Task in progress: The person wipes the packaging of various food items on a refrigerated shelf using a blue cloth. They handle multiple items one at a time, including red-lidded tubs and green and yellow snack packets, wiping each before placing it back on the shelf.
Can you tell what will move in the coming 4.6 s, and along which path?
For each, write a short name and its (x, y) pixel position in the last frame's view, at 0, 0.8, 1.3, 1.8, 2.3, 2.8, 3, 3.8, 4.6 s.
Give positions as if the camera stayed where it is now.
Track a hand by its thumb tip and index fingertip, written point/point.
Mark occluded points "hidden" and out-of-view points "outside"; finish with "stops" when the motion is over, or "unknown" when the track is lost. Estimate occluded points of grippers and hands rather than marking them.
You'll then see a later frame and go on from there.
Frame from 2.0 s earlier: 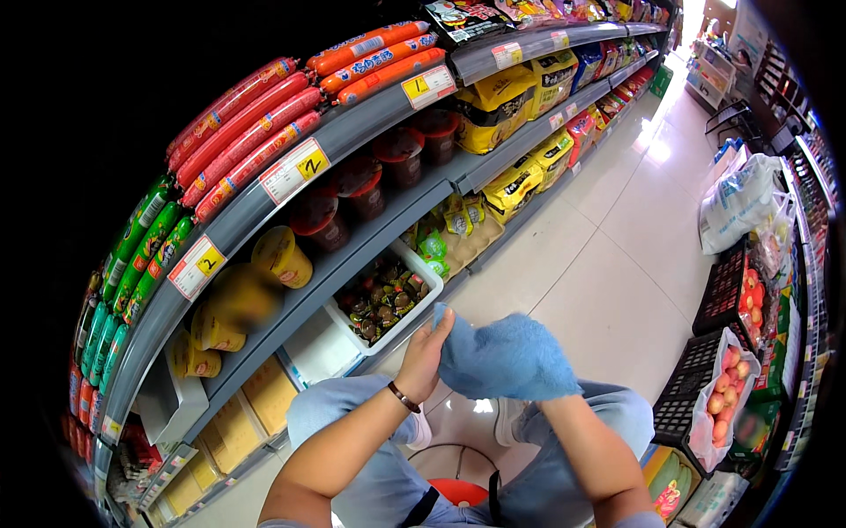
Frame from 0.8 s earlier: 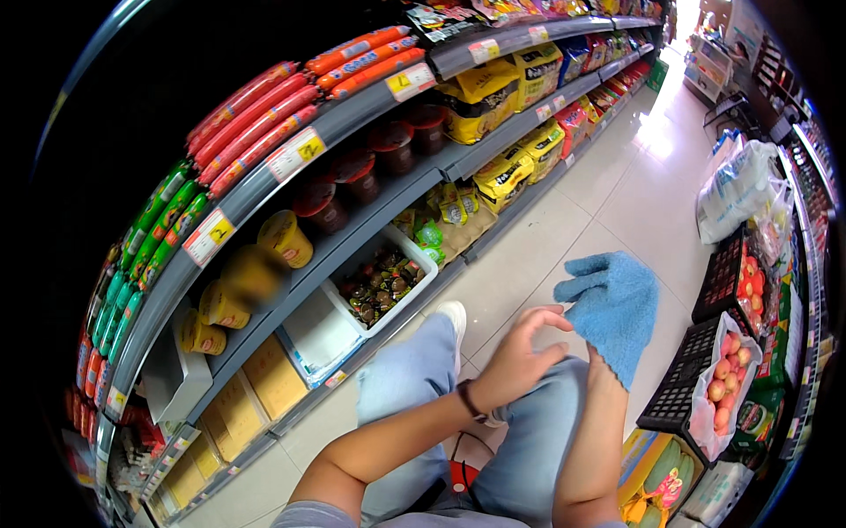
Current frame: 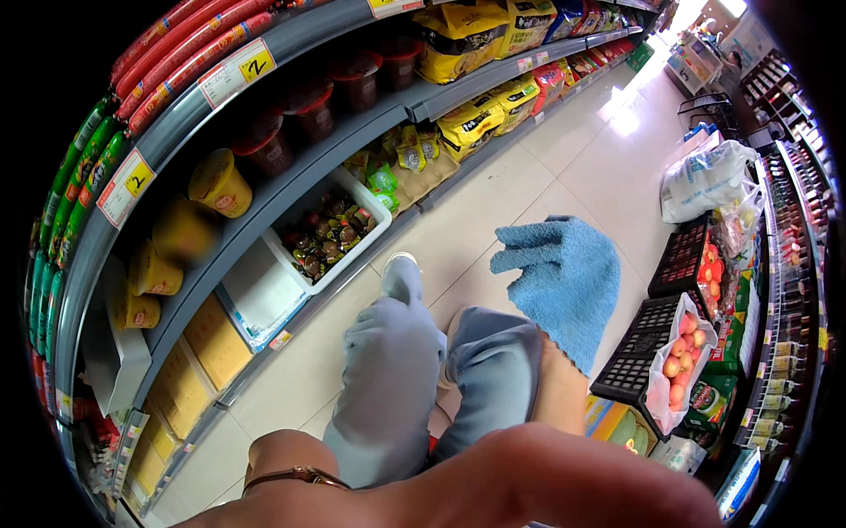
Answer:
blue cloth: (566, 280) (563, 283) (591, 290) (518, 216) (491, 244) (501, 223) (456, 230) (485, 234) (472, 237)
green egg snack packet: (386, 201) (386, 201) (386, 201) (386, 201) (381, 207) (454, 221) (439, 219) (459, 229) (454, 259)
left hand: outside outside outside/(406, 521) (383, 194)/(366, 186) (386, 207)/(365, 195) (456, 209)/(452, 202) (451, 208)/(448, 205) (455, 221)/(467, 225) (457, 249)/(469, 249)
right hand: (568, 239)/(544, 228) (535, 258)/(528, 248) (560, 251)/(555, 243) (492, 220)/(488, 200) (466, 237)/(480, 223) (489, 212)/(486, 197) (457, 236)/(452, 227) (478, 233)/(476, 232) (487, 219)/(474, 229)

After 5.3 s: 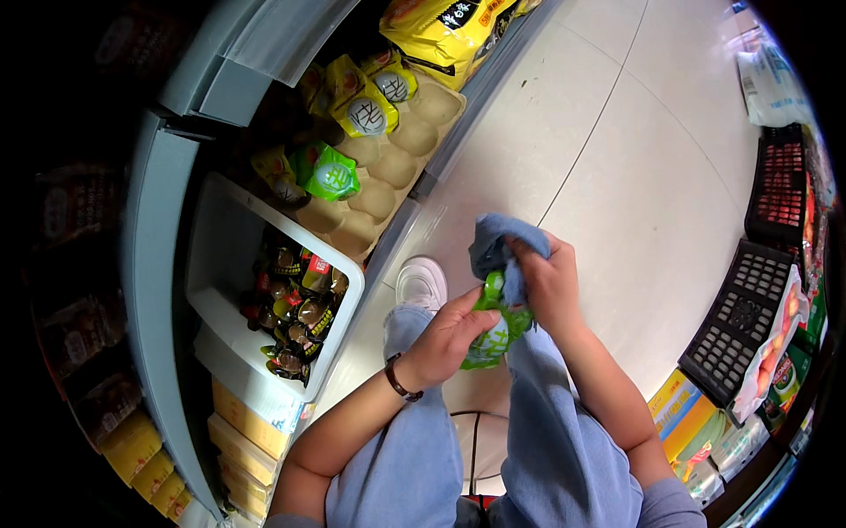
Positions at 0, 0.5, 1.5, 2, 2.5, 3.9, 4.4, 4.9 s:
blue cloth: (504, 248) (539, 257) (479, 243) (558, 269) (528, 257) (533, 269) (439, 274) (438, 276)
green egg snack packet: (492, 327) (482, 298) (481, 316) (459, 273) (480, 293) (467, 297) (467, 333) (448, 309)
left hand: (494, 316)/(513, 295) (475, 296)/(494, 265) (458, 270)/(488, 259) (400, 237)/(461, 236) (449, 265)/(492, 271) (441, 301)/(469, 271) (411, 273)/(448, 251) (393, 234)/(457, 227)
right hand: (514, 237)/(507, 247) (523, 260)/(519, 257) (508, 298)/(502, 258) (565, 275)/(560, 264) (535, 244)/(518, 232) (547, 237)/(527, 249) (473, 320)/(450, 274) (462, 329)/(443, 299)

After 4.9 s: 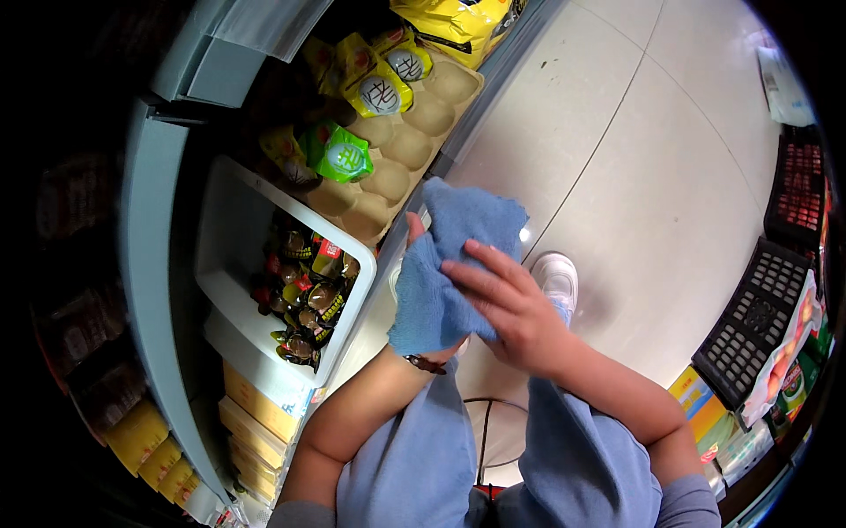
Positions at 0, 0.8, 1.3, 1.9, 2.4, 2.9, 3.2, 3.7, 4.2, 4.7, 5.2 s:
blue cloth: (452, 261) (462, 242) (463, 266) (474, 233) (524, 184) (518, 237) (462, 210) (551, 240) (484, 220) (468, 287) (479, 210)
green egg snack packet: (462, 296) (426, 247) (422, 195) (423, 239) (442, 211) (436, 215) (406, 198) (467, 222) (435, 227) (404, 231) (453, 279)
left hand: (406, 216)/(473, 210) (392, 216)/(442, 196) (390, 208)/(456, 197) (375, 214)/(429, 186) (387, 209)/(430, 177) (401, 210)/(447, 188) (407, 217)/(453, 201) (411, 206)/(451, 190) (417, 236)/(461, 202) (346, 207)/(428, 186) (414, 226)/(462, 202)
right hand: (476, 317)/(457, 286) (494, 310)/(471, 256) (488, 335)/(453, 318) (491, 318)/(468, 258) (537, 256)/(516, 203) (544, 256)/(525, 208) (482, 294)/(442, 268) (577, 236)/(553, 221) (479, 302)/(444, 239) (506, 329)/(478, 298) (474, 271)/(458, 198)

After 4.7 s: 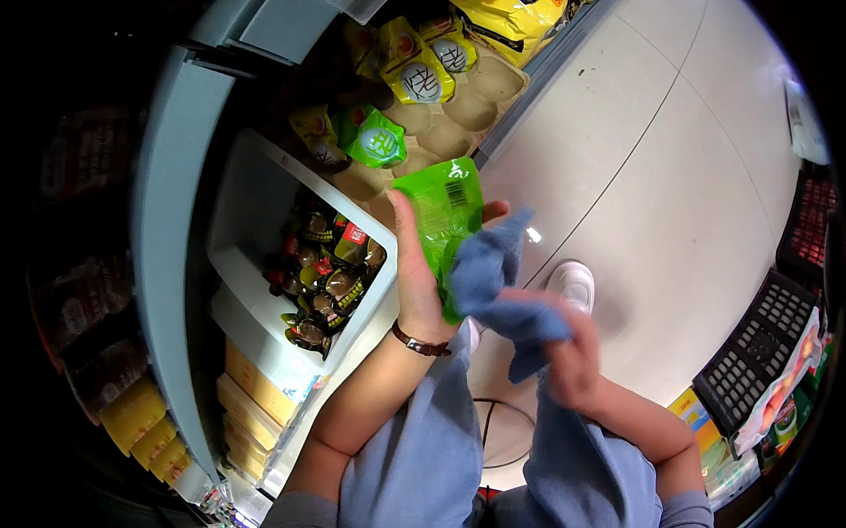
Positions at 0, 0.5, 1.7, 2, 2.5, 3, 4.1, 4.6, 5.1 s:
blue cloth: (500, 288) (519, 211) (551, 300) (525, 333) (519, 324) (546, 302) (542, 298) (543, 299) (538, 287)
green egg snack packet: (442, 224) (491, 277) (531, 240) (524, 252) (520, 253) (373, 171) (378, 182) stops
left hand: (384, 193)/(469, 180) (454, 220)/(500, 200) (548, 256)/(502, 187) (524, 244)/(496, 187) (515, 248)/(491, 199) (340, 189)/(341, 170) (378, 194)/(359, 158) (375, 135)/(364, 99) (349, 140)/(361, 110)
right hand: (533, 333)/(509, 300) (507, 271)/(501, 196) (524, 298)/(531, 249) (526, 306)/(522, 268) (525, 291)/(513, 272) (549, 274)/(546, 276) (546, 270)/(541, 273) (546, 271)/(539, 274) (584, 251)/(548, 258)

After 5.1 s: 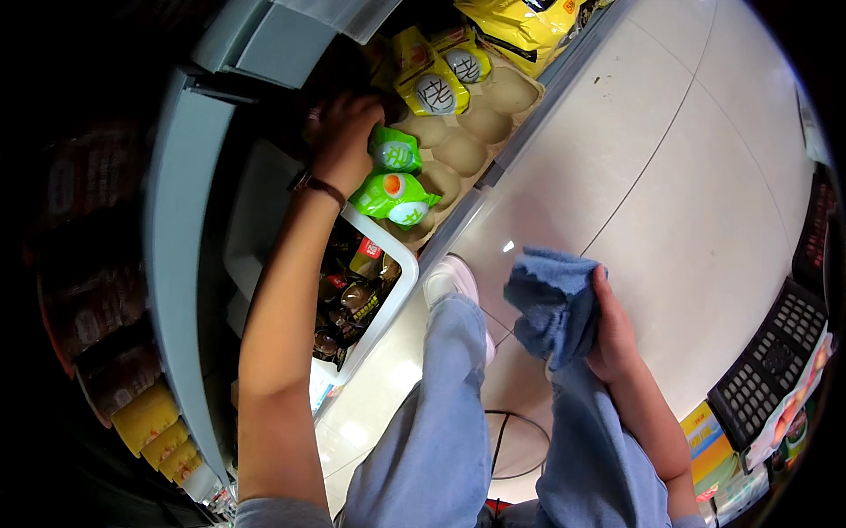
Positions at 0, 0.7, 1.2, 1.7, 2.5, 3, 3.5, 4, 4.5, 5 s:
blue cloth: (553, 304) (557, 290) (565, 297) (529, 287) (572, 242) (567, 247) (562, 255) (561, 245) (535, 274) (538, 275)
green egg snack packet: (393, 149) (529, 339) (534, 261) (475, 235) (558, 333) (537, 347) (548, 341) (545, 343) (525, 271) (502, 244)
left hand: (366, 153)/(377, 123) (529, 321)/(526, 294) (521, 245)/(534, 221) (407, 212)/(455, 183) (545, 300)/(572, 288) (522, 300)/(545, 284) (536, 317)/(540, 323) (532, 314)/(559, 300) (455, 232)/(538, 239) (487, 232)/(518, 226)
right hand: (600, 267)/(563, 274) (551, 319)/(539, 284) (571, 275)/(557, 274) (530, 339)/(515, 297) (593, 222)/(579, 247) (538, 295)/(531, 263) (585, 260)/(580, 255) (580, 259)/(576, 263) (541, 328)/(534, 295) (514, 359)/(492, 321)

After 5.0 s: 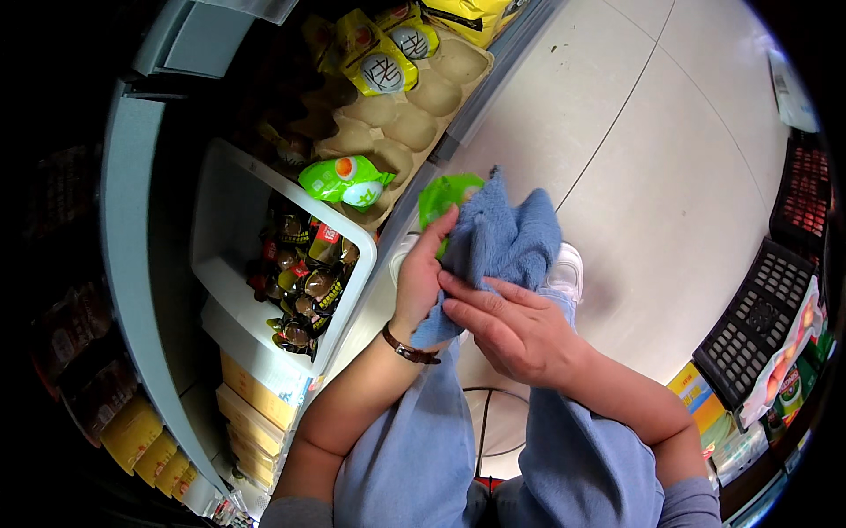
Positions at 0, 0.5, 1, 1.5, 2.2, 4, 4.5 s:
blue cloth: (497, 244) (508, 248) (475, 237) (479, 273) (516, 273) (482, 308) (488, 283)
green egg snack packet: (447, 211) (435, 222) (414, 211) (438, 214) (471, 233) (430, 218) (481, 316)
left hand: (440, 205)/(474, 196) (401, 198)/(436, 168) (383, 198)/(418, 171) (402, 196)/(447, 174) (443, 207)/(449, 177) (382, 191)/(439, 168) (491, 282)/(508, 258)
right hand: (482, 332)/(453, 295) (530, 291)/(529, 279) (485, 288)/(485, 265) (504, 281)/(498, 271) (518, 277)/(520, 243) (519, 289)/(502, 266) (514, 271)/(479, 233)

